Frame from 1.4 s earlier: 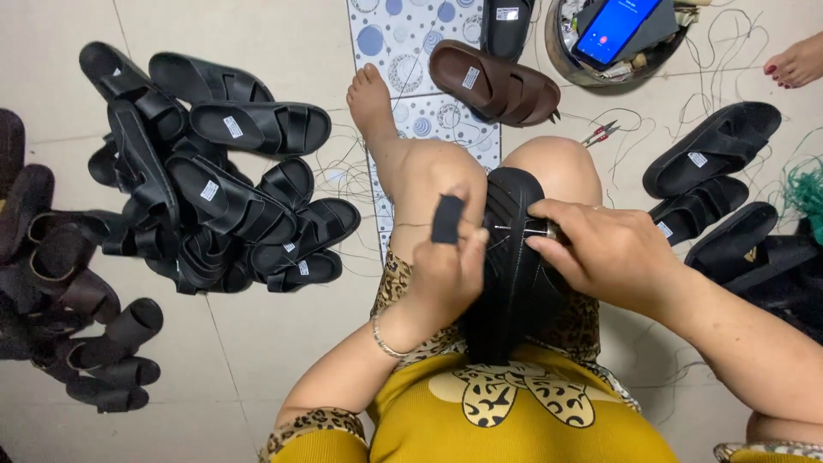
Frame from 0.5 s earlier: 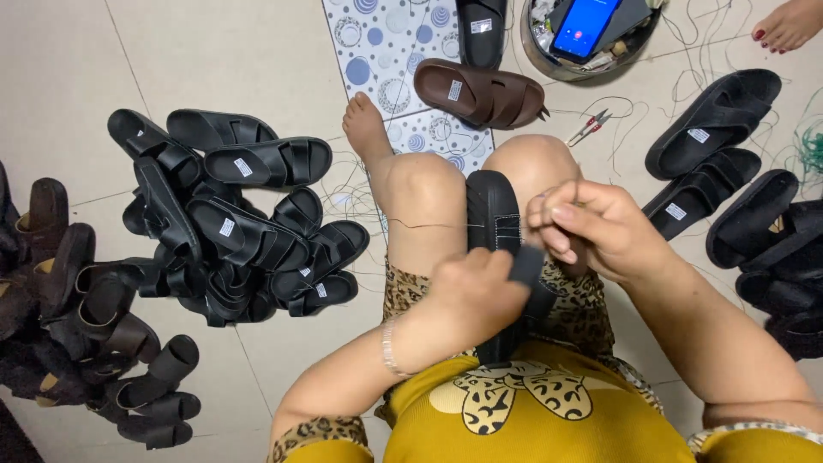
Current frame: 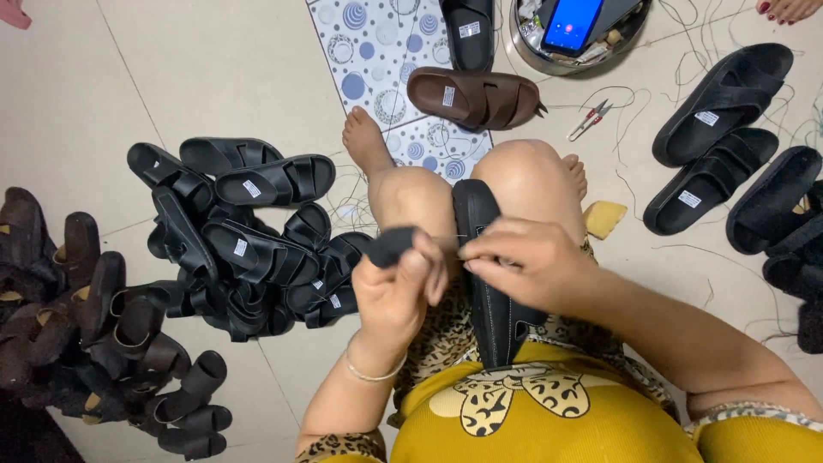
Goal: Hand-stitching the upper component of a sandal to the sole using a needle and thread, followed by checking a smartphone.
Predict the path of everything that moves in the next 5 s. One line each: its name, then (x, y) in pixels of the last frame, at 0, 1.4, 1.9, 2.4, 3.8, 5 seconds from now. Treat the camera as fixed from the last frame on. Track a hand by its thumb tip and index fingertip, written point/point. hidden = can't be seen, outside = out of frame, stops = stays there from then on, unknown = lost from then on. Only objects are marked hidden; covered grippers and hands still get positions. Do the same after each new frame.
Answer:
stitching awl: (504, 261) hidden (537, 230) (508, 231) (576, 233) (538, 245)
sewing thread: (455, 239) (435, 214) (379, 184) (379, 184) (445, 231) (485, 217)
left hand: (430, 255)/(438, 250) (407, 207)/(393, 154) (476, 263)/(468, 181) (482, 255)/(466, 183) (487, 281)/(491, 303) (400, 84)/(419, 71)
right hand: (478, 257)/(461, 253) (567, 238)/(529, 214) (548, 251)/(498, 227) (524, 234)/(511, 227) (543, 246)/(538, 247) (531, 258)/(518, 266)

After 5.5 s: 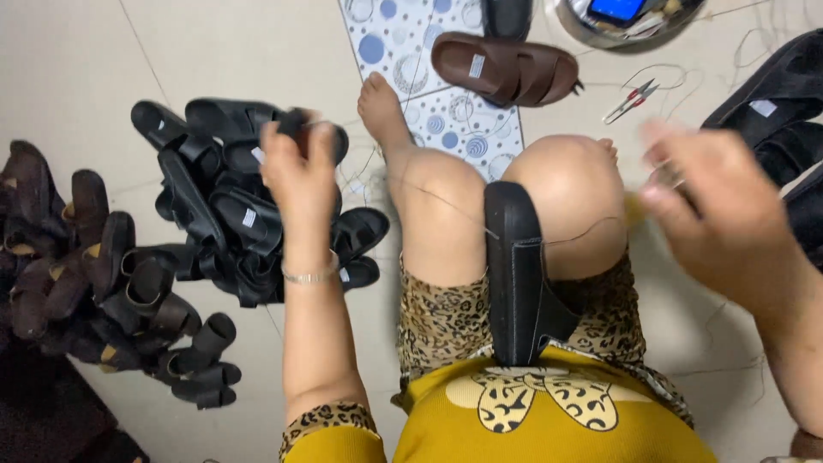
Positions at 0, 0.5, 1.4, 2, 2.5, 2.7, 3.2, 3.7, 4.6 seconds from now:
stitching awl: (674, 181) (579, 236) (557, 226) (713, 236) (563, 267) (575, 264) (605, 255) (596, 253) (580, 251)
sewing thread: (457, 210) (514, 244) (486, 249) (461, 239) (446, 238) (472, 244) (532, 252) (526, 231) (378, 191)
left hand: (328, 132)/(309, 139) (503, 276)/(497, 188) (471, 273)/(458, 275) (424, 237)/(428, 216) (397, 228)/(388, 208) (426, 249)/(428, 222) (491, 260)/(521, 254) (393, 48)/(423, 48) (507, 277)/(499, 188)
right hand: (637, 186)/(655, 159) (608, 249)/(536, 235) (554, 248)/(552, 206) (694, 243)/(651, 186) (588, 285)/(577, 288) (567, 238)/(577, 242) (576, 260)/(573, 213) (571, 214)/(577, 263) (600, 262)/(541, 240)

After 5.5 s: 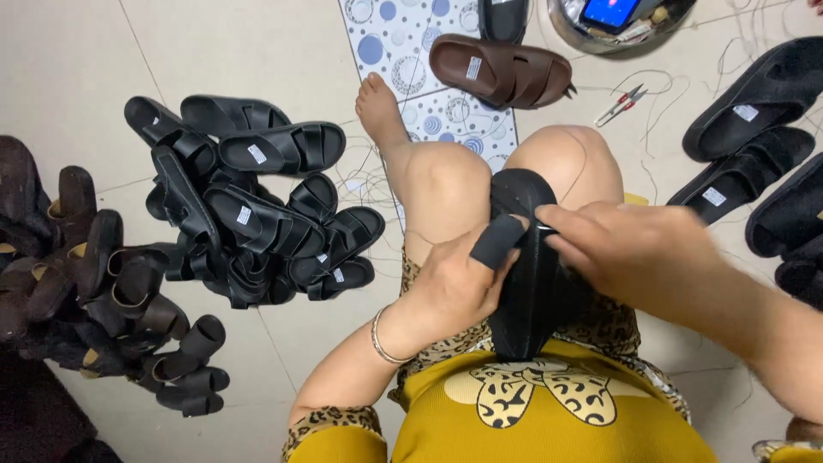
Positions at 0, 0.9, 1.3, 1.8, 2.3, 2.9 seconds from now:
stitching awl: (550, 228) (571, 219) (720, 167) (594, 239) (706, 188) hidden
sewing thread: (424, 237) (536, 224) (561, 208) (507, 176) (543, 218) (512, 268)
left hand: (505, 250)/(514, 217) (514, 213)/(506, 195) (490, 270)/(516, 261) (450, 35)/(488, 37) (320, 99)/(320, 112) (331, 196)/(331, 202)
right hand: (572, 242)/(557, 219) (566, 208)/(564, 204) (670, 156)/(666, 126) (554, 240)/(551, 263) (700, 112)/(690, 111) (613, 113)/(654, 94)

